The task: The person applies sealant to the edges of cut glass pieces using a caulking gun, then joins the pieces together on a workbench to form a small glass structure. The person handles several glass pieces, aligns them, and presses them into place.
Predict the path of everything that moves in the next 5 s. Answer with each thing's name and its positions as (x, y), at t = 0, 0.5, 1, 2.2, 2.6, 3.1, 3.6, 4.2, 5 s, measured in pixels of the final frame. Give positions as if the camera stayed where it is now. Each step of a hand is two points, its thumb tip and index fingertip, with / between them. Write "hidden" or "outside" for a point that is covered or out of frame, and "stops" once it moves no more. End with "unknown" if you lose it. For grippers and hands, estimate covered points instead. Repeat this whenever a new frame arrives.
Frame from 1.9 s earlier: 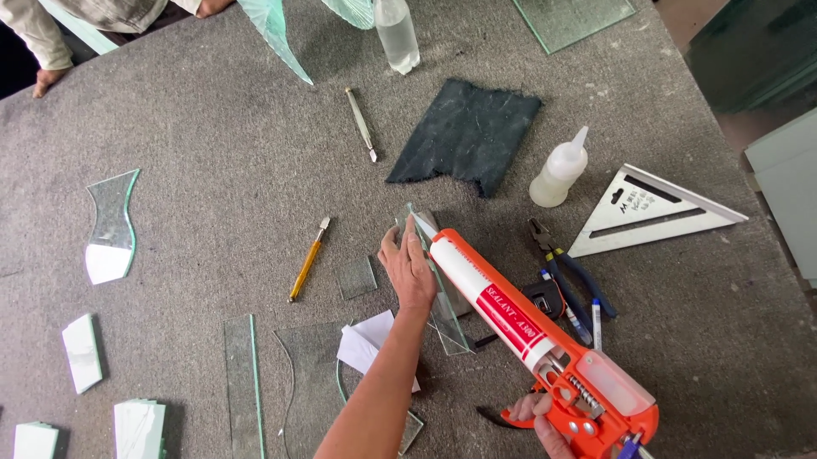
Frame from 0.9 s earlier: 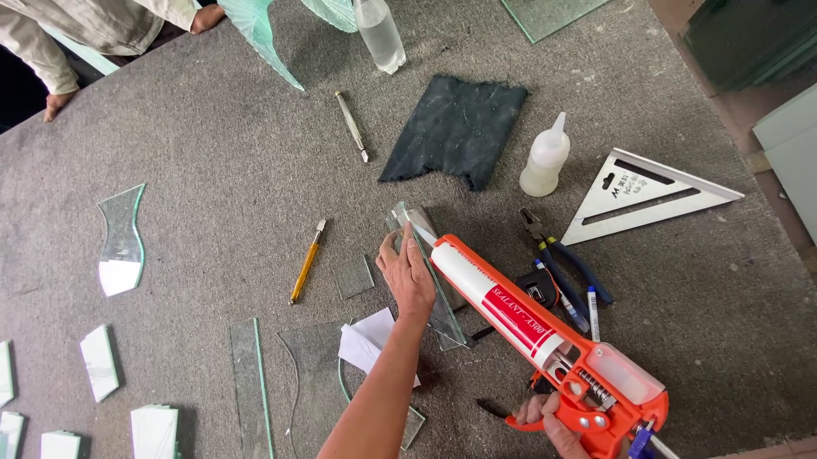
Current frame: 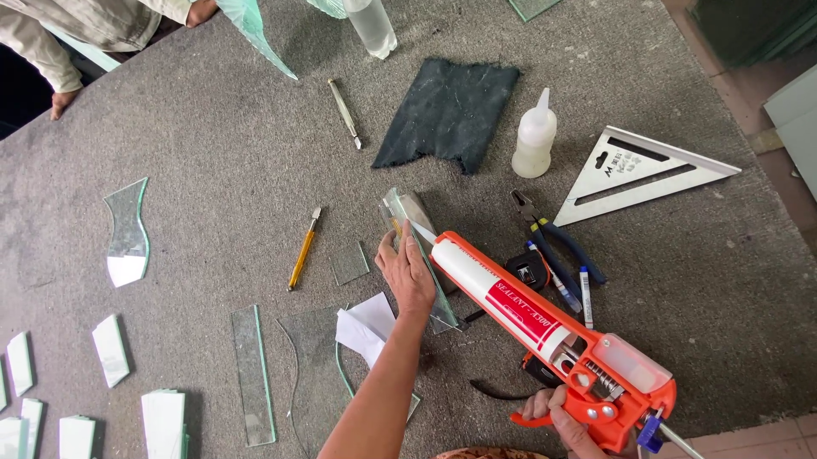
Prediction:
orange caulking gun with sealant tube: (549, 335) (559, 346) (570, 358) (592, 386) (602, 395) (603, 401) (606, 410) (615, 424) (629, 436)
left hand: (407, 242)/(407, 221) (413, 252)/(412, 230) (418, 264)/(417, 241) (432, 294)/(429, 268) (437, 301)/(433, 275) (440, 311)/(436, 283) (444, 321)/(440, 294) (449, 337)/(447, 305) (461, 353)/(451, 322)
right hand: (556, 410)/(551, 406) (568, 421)/(565, 418) (581, 431)/(577, 434) outside outside outside outside outside outside

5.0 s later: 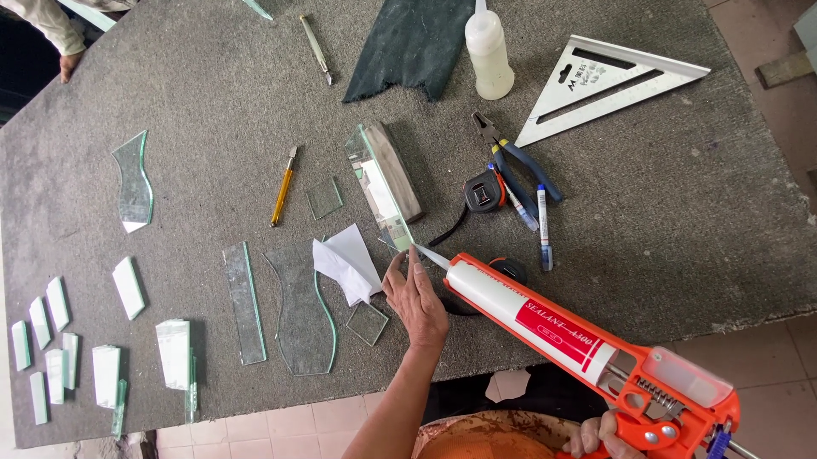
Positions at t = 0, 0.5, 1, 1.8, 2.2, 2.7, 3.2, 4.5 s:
orange caulking gun with sealant tube: (590, 353) (655, 280) (734, 190) (645, 205) stops
joined glass strip assembly: (382, 190) (380, 200) (380, 200) (380, 200) (380, 200) (369, 203) (339, 220) (312, 298)
left hand: (415, 268)/(412, 245) (410, 299)/(394, 269) (394, 337)/(359, 321) (333, 345)/(319, 331) (376, 286)/(357, 274) (344, 284)/(341, 268) (356, 197)/(363, 208) (301, 279)/(329, 269)

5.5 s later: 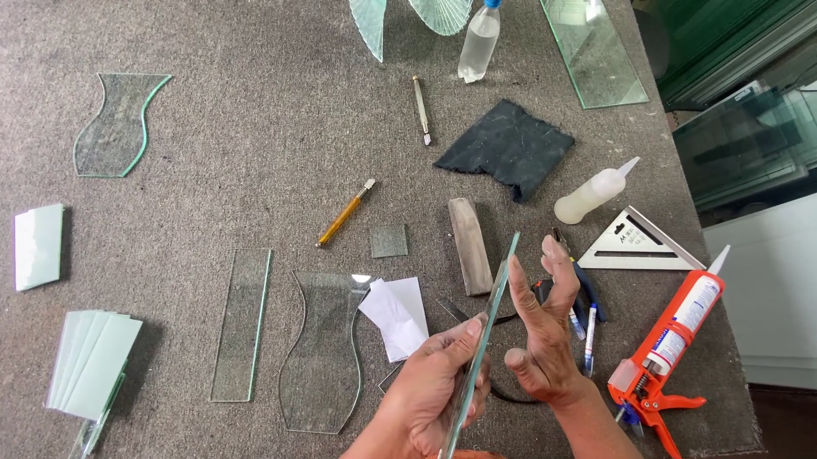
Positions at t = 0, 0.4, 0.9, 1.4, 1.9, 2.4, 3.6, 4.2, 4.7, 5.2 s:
joined glass strip assembly: (483, 344) (479, 341) (476, 341) (470, 344) (461, 346) (456, 347) (437, 325) (343, 330) (241, 378) (266, 355)
left hand: (481, 321)/(485, 338) (478, 317)/(495, 320) (472, 315)/(487, 321) (465, 315)/(481, 308) (456, 304)/(460, 317) (446, 300)/(452, 320) (414, 280)/(429, 291) (321, 299)/(334, 294) (206, 374)/(207, 345) (257, 337)/(265, 310)
right hand: (516, 364)/(513, 264) (509, 378)/(504, 276) (501, 404)/(488, 297) (499, 441)/(478, 326) outside/(460, 353) (463, 387)/(499, 346) (556, 451)/(590, 413) (531, 393)/(538, 348) (399, 368)/(413, 327) (422, 359)/(437, 361)

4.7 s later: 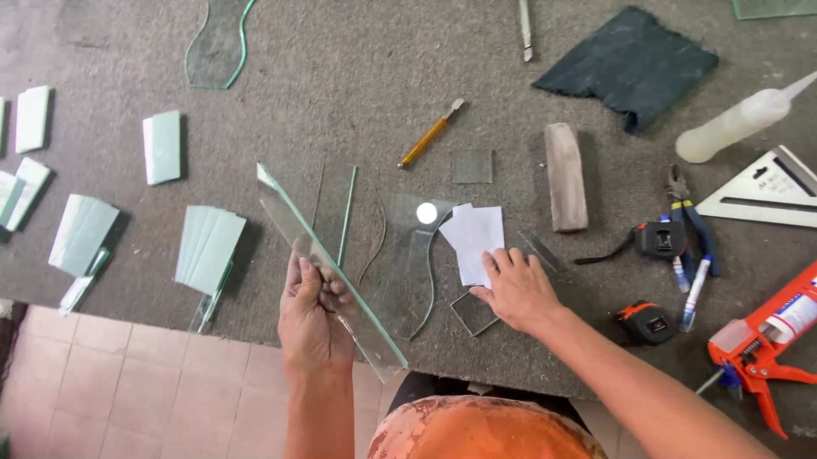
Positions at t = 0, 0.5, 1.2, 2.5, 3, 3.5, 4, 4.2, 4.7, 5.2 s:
joined glass strip assembly: (332, 270) (354, 253) (455, 197) (549, 176) (544, 173) (548, 172) (551, 167) stops
left hand: (302, 262)/(302, 240) (345, 238)/(352, 215) (469, 195)/(477, 170) (541, 171)/(541, 156) (537, 187)/(534, 167) (543, 186)/(525, 157) (535, 179)/(521, 154) (499, 169)/(491, 148) (330, 265)/(293, 259) (332, 254)/(320, 254)
right hand: (470, 293)/(486, 257) (495, 287)/(510, 292) (551, 347)/(551, 335) (545, 246)/(544, 250) (541, 231)/(541, 240) (540, 244)/(550, 242) (572, 264)/(589, 252) (575, 307)/(583, 293) (464, 339)/(496, 302) (476, 325)/(495, 291)

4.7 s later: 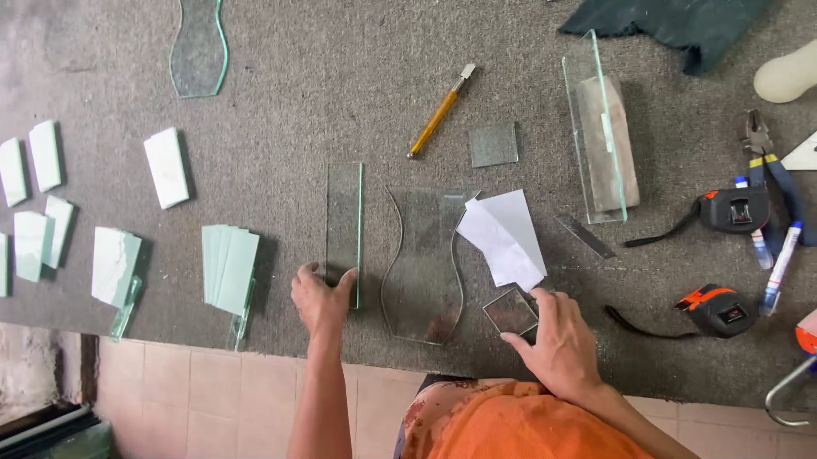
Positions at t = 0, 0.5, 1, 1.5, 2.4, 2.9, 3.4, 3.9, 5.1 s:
long rectangular glass strip: (343, 235) (352, 219) (390, 254) (405, 249) (398, 263) (393, 265) (407, 258) (401, 274) (406, 274)
small square glass piece: (511, 314) (514, 311) (427, 343) (413, 345) (410, 344) (408, 346) (408, 349) (416, 343) (406, 351)
left hand: (354, 272)/(315, 269) (353, 261)/(341, 262) (382, 298)/(378, 309) (397, 292)/(393, 296) (387, 356)/(381, 321) (389, 351)/(376, 325) (400, 343)/(390, 314) (394, 339)/(396, 318) (392, 324)/(408, 309)
right hand: (504, 339)/(537, 297) (516, 326)/(535, 288) (436, 349)/(428, 325) (421, 348)/(409, 326) (423, 348)/(410, 325) (420, 350)/(407, 326) (418, 358)/(402, 325) (421, 342)/(406, 323) (423, 351)/(392, 317)

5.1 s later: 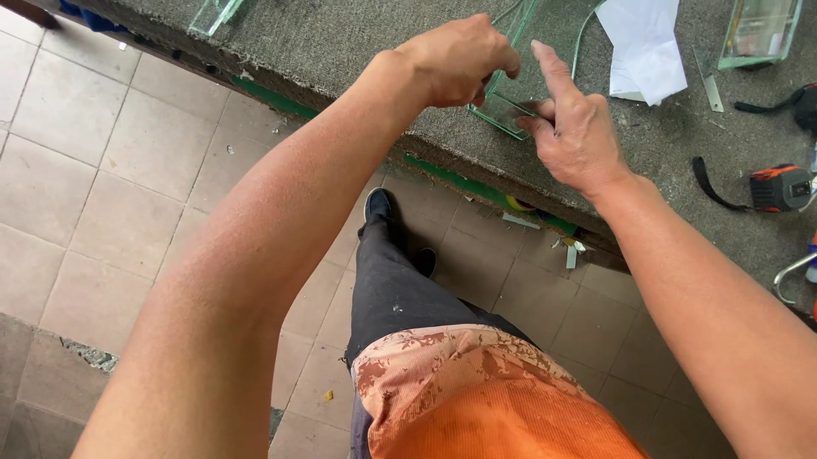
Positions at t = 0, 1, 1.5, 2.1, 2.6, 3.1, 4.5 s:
long rectangular glass strip: (517, 38) outside (504, 39) (509, 26) (506, 24) (514, 11) outside
small square glass piece: (513, 112) (521, 113) (514, 122) (525, 125) (508, 120) (536, 135) (614, 172)
left hand: (479, 91)/(514, 75) (479, 99)/(531, 53) (497, 111)/(532, 69) (481, 92)/(533, 69) (489, 102)/(530, 69) (494, 118)/(513, 59) (418, 53)/(393, 14)
right hand: (532, 120)/(540, 41) (521, 119)/(546, 51) (515, 129)/(537, 72) (534, 127)/(576, 85) (516, 119)/(545, 73) (551, 138)/(599, 92) (613, 177)/(656, 141)

